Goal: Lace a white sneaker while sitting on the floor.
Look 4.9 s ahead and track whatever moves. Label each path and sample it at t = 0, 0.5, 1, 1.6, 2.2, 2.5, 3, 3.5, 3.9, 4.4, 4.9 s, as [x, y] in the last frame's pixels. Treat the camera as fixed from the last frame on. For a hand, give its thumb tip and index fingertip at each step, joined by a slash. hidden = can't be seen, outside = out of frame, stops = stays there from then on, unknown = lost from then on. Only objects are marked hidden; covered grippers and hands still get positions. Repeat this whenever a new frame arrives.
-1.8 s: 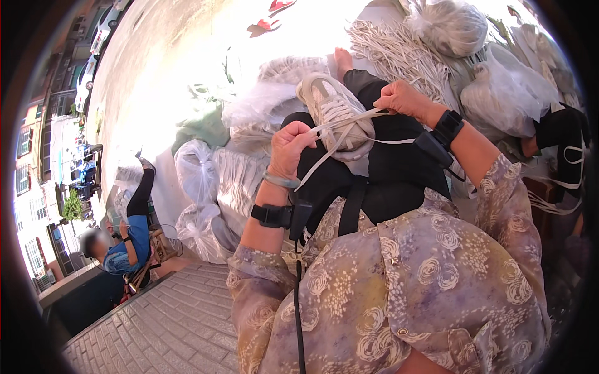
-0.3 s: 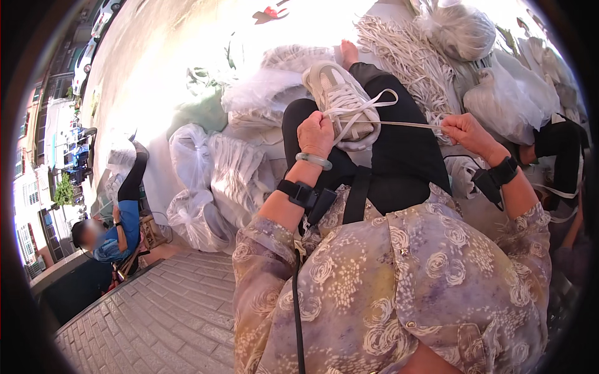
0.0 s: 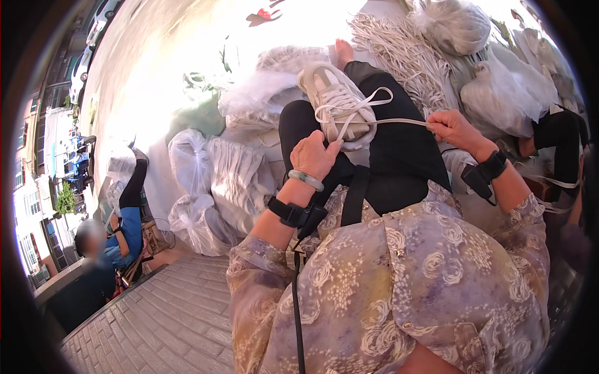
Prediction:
white flat shoelace: [352, 112] [347, 116] [346, 115] [347, 115] [347, 115] [349, 111] [350, 111] [350, 103] [350, 103] [347, 102] [343, 104]
left hand: [334, 143]/[322, 146] [293, 158]/[288, 160] [273, 154]/[282, 159] [267, 172]/[264, 175] [267, 178]/[265, 178] [240, 141]/[236, 145] [359, 142]/[360, 142] [353, 127]/[350, 112] [354, 127]/[352, 112] [353, 128]/[354, 114] [323, 118]/[325, 114]
right hand: [430, 127]/[432, 132] [431, 129]/[432, 136] [430, 121]/[432, 129] [444, 103]/[447, 103] [466, 101]/[468, 99] [447, 56]/[457, 65] [376, 114]/[379, 118] [367, 103]/[367, 105] [364, 104]/[366, 106] [366, 106]/[365, 106] [364, 108]/[372, 109]

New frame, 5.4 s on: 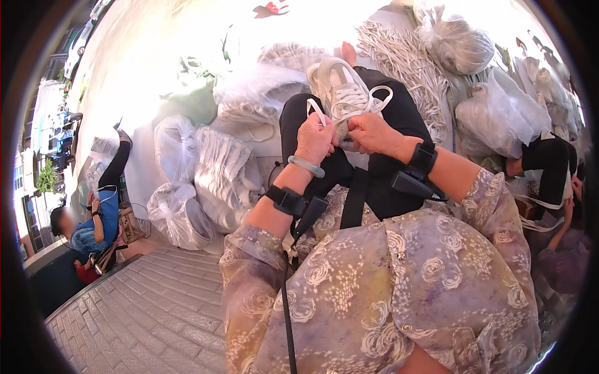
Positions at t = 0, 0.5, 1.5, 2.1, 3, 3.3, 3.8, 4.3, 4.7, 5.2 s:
left hand: [331, 119]/[329, 122] [331, 113]/[331, 115] [335, 111]/[327, 107] [331, 111]/[324, 113] [329, 114]/[326, 118] [329, 122]/[328, 124] [361, 121]/[357, 120] [356, 116]/[353, 114] [358, 116]/[356, 115] [350, 121]/[346, 125]
right hand: [352, 132]/[350, 138] [355, 125]/[348, 129] [347, 122]/[342, 124] [343, 123]/[338, 125] [395, 139]/[397, 139] [421, 137]/[424, 141] [381, 107]/[383, 112] [367, 107]/[370, 115] [369, 120]/[371, 118] [371, 120]/[370, 121]

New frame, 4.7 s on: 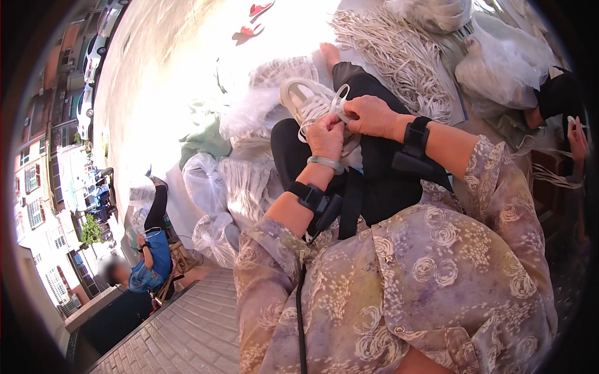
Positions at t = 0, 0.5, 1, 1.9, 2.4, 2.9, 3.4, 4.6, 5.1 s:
white sneaker upper with laces: [316, 112] [318, 112] [321, 116] [336, 90] [360, 63] [386, 74] [356, 92] [328, 128] [347, 133]
white flat shoelace: [324, 108] [327, 109] [325, 119] [343, 78] [380, 51] [407, 66] [379, 80] hidden hidden
stack of unlaced white sneaker uppers: hidden hidden hidden [317, 122] [326, 112] [323, 114] [258, 115] [286, 95] [303, 113]
left hand: [342, 120]/[340, 119] [335, 128]/[333, 133] [305, 165]/[303, 167] [293, 127]/[296, 127] [318, 143]/[316, 139] [307, 139]/[303, 137] [233, 133]/[233, 131] [252, 115]/[260, 107] [268, 139]/[277, 132]
right hand: [351, 123]/[353, 118] [353, 122]/[353, 122] [351, 128]/[355, 117] [370, 82]/[375, 92] [397, 66]/[394, 77] [423, 82]/[416, 90] [399, 89]/[389, 90] [324, 103]/[322, 94] [347, 109]/[336, 100]

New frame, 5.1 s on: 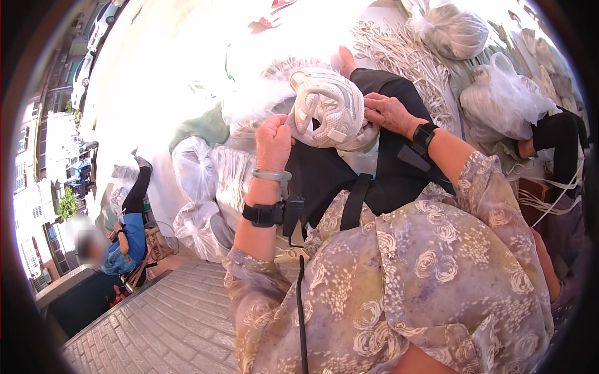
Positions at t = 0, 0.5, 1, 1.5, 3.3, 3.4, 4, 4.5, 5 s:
stack of unlaced white sneaker uppers: [326, 108] [343, 116] [338, 114] [346, 115] [349, 122] [351, 122] [362, 117] [369, 113] [361, 121]
white flat shoelace: hidden hidden hidden hidden hidden hidden hidden [436, 133] [445, 107]
left hand: [286, 128]/[295, 123] [320, 138]/[318, 134] [325, 130]/[319, 129] [342, 140]/[335, 133] [341, 124]/[325, 89] [343, 126]/[327, 89] [357, 130]/[347, 88] [370, 131]/[365, 88] [365, 135]/[361, 92]
right hand: [365, 113]/[354, 103] [366, 110]/[355, 103] [342, 106]/[347, 99] [365, 125]/[362, 105] [443, 138]/[438, 134] [444, 137]/[439, 132] [436, 138]/[432, 128] [439, 136]/[437, 133] [448, 103]/[445, 101]

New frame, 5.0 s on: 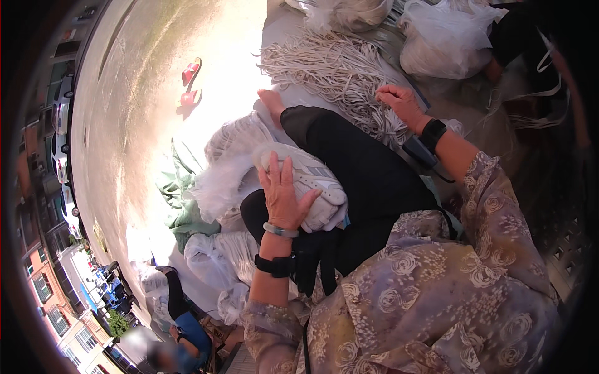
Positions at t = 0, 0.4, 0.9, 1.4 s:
stack of unlaced white sneaker uppers: [303, 185] [290, 186] stops
white flat shoelace: [380, 101] [356, 183] [307, 154] [321, 160]
left hand: [314, 192]/[287, 159] [327, 198]/[311, 173] [279, 223]/[281, 220] [294, 212]/[293, 210]
right hand: [380, 95]/[377, 93] [329, 234]/[324, 234] [343, 65]/[334, 65] [341, 111]/[333, 103]

